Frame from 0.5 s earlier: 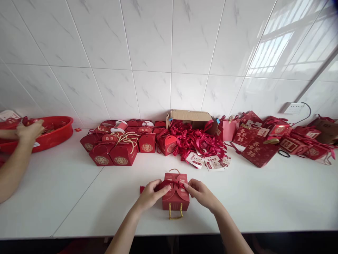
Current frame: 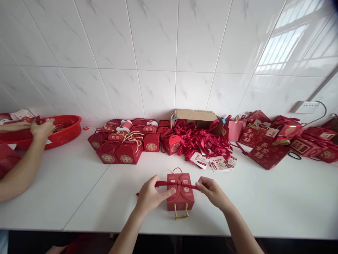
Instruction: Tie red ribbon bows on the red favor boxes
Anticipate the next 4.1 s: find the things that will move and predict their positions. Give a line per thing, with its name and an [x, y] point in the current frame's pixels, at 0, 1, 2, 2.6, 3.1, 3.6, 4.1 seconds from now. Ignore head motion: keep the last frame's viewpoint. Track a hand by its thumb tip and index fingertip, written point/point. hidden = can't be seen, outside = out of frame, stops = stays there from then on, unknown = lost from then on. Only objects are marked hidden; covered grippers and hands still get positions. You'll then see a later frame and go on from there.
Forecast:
red satin ribbon: [178, 184] [185, 181] [189, 171] [188, 168] [188, 179] [184, 181] [184, 180]
left hand: [171, 189]/[159, 189] [159, 167]/[163, 163] [186, 146]/[192, 139] [188, 147]/[194, 138] [175, 177]/[175, 171] [180, 188]/[176, 182] [185, 183]/[180, 182]
right hand: [195, 182]/[201, 191] [220, 169]/[217, 167] [201, 153]/[197, 158] [198, 151]/[192, 154] [200, 179]/[202, 169] [187, 190]/[182, 176] [188, 189]/[180, 176]

